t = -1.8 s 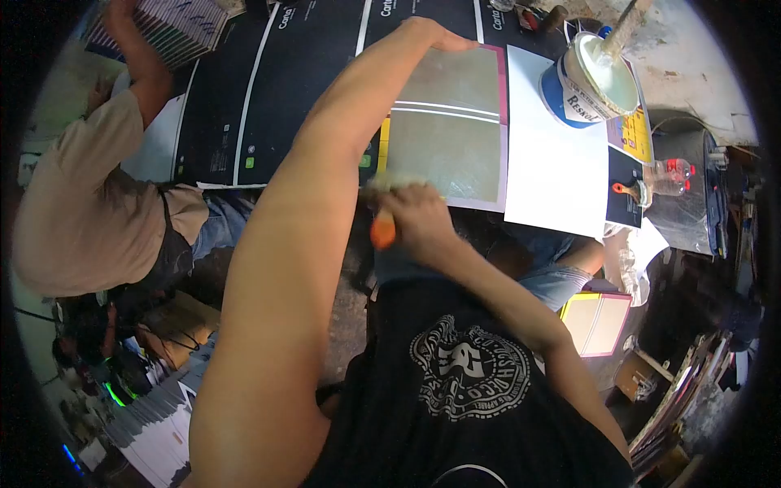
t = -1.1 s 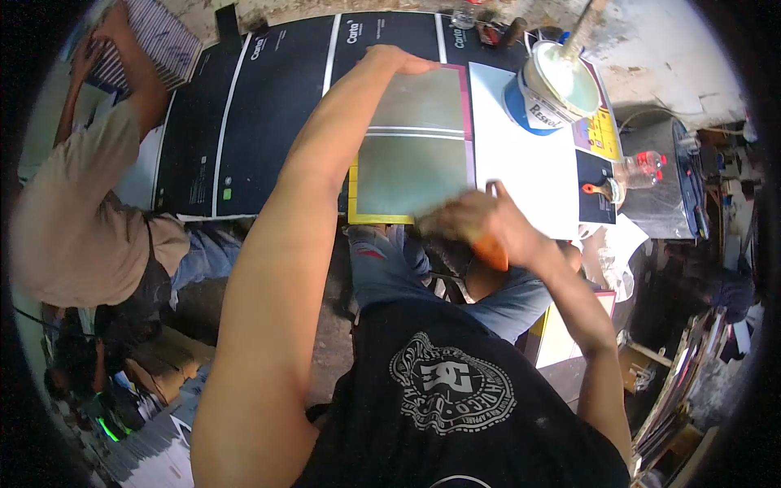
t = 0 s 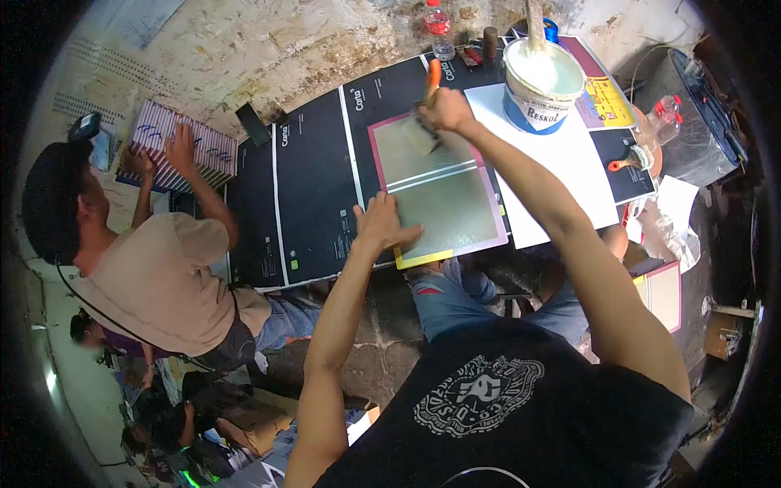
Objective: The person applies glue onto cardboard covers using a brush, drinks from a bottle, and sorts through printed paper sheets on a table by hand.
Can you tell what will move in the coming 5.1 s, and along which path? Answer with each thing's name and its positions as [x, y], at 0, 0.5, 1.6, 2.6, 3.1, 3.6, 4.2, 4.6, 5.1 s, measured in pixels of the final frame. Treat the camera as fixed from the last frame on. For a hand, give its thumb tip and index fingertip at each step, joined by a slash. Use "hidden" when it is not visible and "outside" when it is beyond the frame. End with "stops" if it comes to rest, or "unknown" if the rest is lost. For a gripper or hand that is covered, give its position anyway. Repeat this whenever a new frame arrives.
wide glue brush with orange handle: [428, 107] [448, 163] [701, 278] [645, 73] [547, 46] [568, 26] [546, 28] [441, 72] [489, 73]
cardboard book cover with pink and yellow edges: [434, 179] [434, 179] [336, 209] [298, 234] stops
left hand: [419, 231]/[394, 205] [419, 234]/[393, 205] [301, 215]/[300, 219] [404, 224]/[384, 207] [327, 352]/[320, 349] [335, 339]/[327, 336] [332, 321]/[324, 311] [399, 211]/[400, 202] [396, 216]/[399, 208]
right hand: [423, 109]/[435, 107] [440, 162]/[452, 166] [710, 281]/[708, 270] [653, 72]/[643, 68] [540, 37]/[553, 42] outside/[570, 9] [538, 9]/[545, 20] [419, 64]/[439, 60] [479, 77]/[491, 77]

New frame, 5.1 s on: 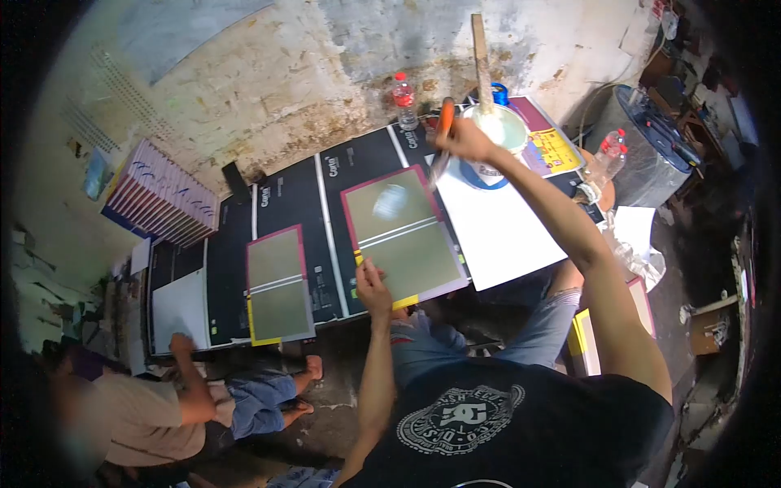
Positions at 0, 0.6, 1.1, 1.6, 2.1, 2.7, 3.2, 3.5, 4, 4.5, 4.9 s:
wide glue brush with orange handle: [443, 137] [495, 111] [445, 130] [453, 220] [412, 160] [410, 199] [436, 217] [446, 252] [439, 256] [435, 160] [406, 130]
left hand: [368, 264]/[371, 258] [370, 264]/[372, 259] [351, 264]/[363, 256] [354, 260]/[364, 255] [359, 261]/[373, 261] [354, 265]/[372, 266] [348, 270]/[369, 266] [349, 270]/[369, 269] [359, 265]/[373, 268] [368, 264]/[377, 267] [370, 263]/[378, 267]
right hand: [434, 140]/[444, 140] [481, 103]/[497, 109] [427, 132]/[446, 124] [446, 222]/[451, 216] [404, 160]/[412, 153] [400, 194]/[407, 198] [424, 218]/[431, 217] [436, 252]/[446, 256] [437, 253]/[444, 253] [424, 164]/[427, 158] [396, 137]/[399, 135]

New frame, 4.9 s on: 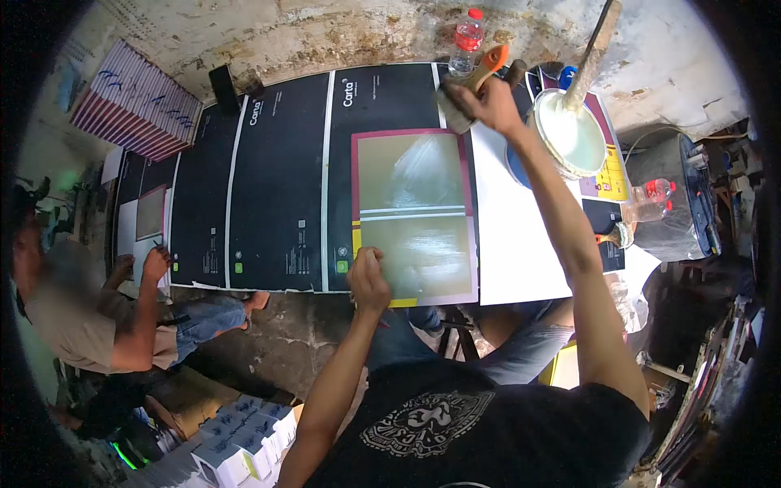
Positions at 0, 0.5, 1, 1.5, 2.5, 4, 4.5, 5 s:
wide glue brush with orange handle: [470, 89] [456, 127] [438, 186] [522, 214] [502, 269] [374, 96] [388, 119] [452, 80]
left hand: [371, 254]/[379, 257] [370, 255]/[380, 257] [358, 257]/[376, 260] [352, 260]/[370, 264] [347, 257]/[367, 262] [367, 253]/[376, 258] stops
right hand: [454, 93]/[458, 91] [447, 134]/[443, 124] [421, 191]/[427, 190] [519, 205]/[520, 205] [496, 268]/[497, 269] [370, 115]/[368, 106] [387, 126]/[382, 117] [441, 88]/[445, 81]

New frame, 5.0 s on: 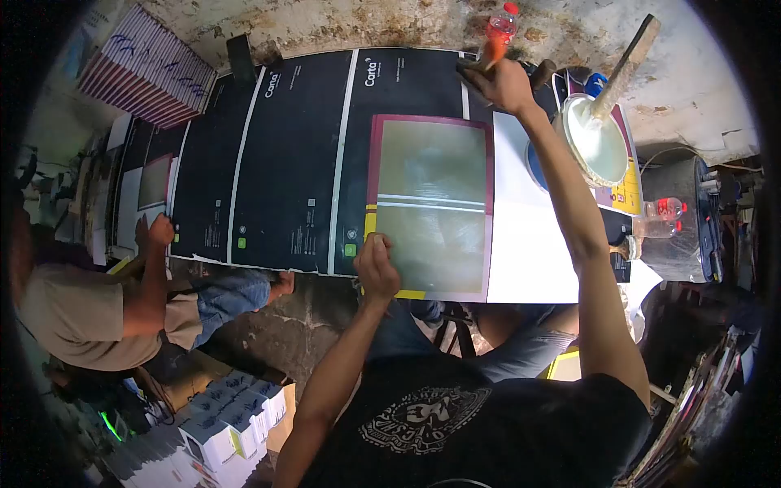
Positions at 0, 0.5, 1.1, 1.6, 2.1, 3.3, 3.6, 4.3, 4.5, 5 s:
wide glue brush with orange handle: [483, 71] [493, 128] [509, 155] [503, 192] [457, 146] [558, 250] [457, 233] [550, 322] [613, 330] [612, 337]
left hand: [378, 242]/[386, 248] [377, 241]/[388, 247] [381, 239]/[388, 245] [381, 243]/[386, 250] [383, 239]/[389, 247] [384, 240]/[391, 247] [380, 239]/[387, 246] [376, 236]/[383, 241] [392, 143]/[394, 150] [498, 139]/[492, 119]
right hand: [472, 78]/[476, 72] [491, 127]/[495, 122] [501, 148]/[515, 166] [497, 191]/[504, 202] [446, 149]/[458, 151] [556, 238]/[553, 246] [445, 239]/[452, 246] [554, 313]/[557, 314] [620, 332]/[623, 320] [624, 344]/[625, 330]

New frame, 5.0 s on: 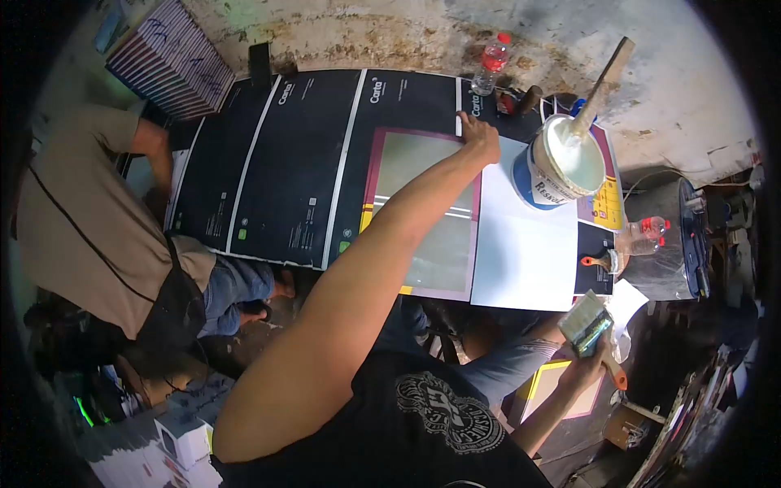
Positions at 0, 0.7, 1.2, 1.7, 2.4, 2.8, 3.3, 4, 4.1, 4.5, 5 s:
wide glue brush with orange handle: [593, 334] [442, 202] [367, 207] [388, 189] [359, 299] [356, 289] [373, 328] [367, 274] [362, 320] [413, 254] [430, 243]
left hand: [486, 153]/[481, 136] [464, 120]/[438, 140] [444, 148]/[432, 127] [418, 168]/[428, 141] stops
right hand: [606, 340]/[606, 329] [435, 209]/[428, 194] [375, 201]/[364, 189] [390, 214]/[379, 193] [373, 299]/[358, 283] [365, 297]/[356, 283] [385, 329]/[371, 313] [375, 281]/[366, 265] [369, 329]/[358, 315] [425, 264]/[413, 247] [443, 255]/[429, 242]

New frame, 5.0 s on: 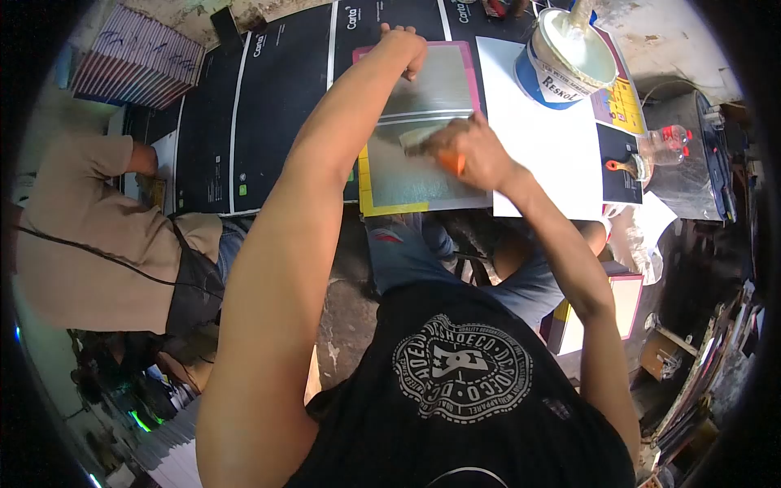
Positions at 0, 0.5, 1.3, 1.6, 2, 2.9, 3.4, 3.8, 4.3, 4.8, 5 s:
wide glue brush with orange handle: [433, 149] [455, 138] [596, 67] [447, 22] [393, 9] [353, 32] [397, 82] [528, 92] [643, 192] [648, 236] [643, 225]
cardboard book cover with pink and yellow edges: [422, 121] [422, 121] [422, 121] [422, 121] [422, 121] [422, 121] [422, 121] [422, 121] [406, 116] [285, 148] [269, 159]
left hand: [408, 78]/[416, 49] [409, 75]/[415, 44] [423, 166]/[412, 143] [421, 195]/[407, 171] [419, 194]/[406, 171] [424, 196]/[403, 173] [428, 198]/[407, 174] [417, 188]/[400, 172] [353, 109]/[338, 111] [236, 139]/[230, 136] [224, 129]/[210, 126]
right hand: [451, 161]/[432, 149] [477, 145]/[457, 139] [572, 72]/[575, 56] [439, 31]/[431, 25] [390, 26]/[380, 20] [362, 41]/[367, 32] [385, 79]/[396, 83] [513, 82]/[524, 85] [648, 182]/[651, 177] [656, 231]/[653, 228] [653, 225]/[649, 217]

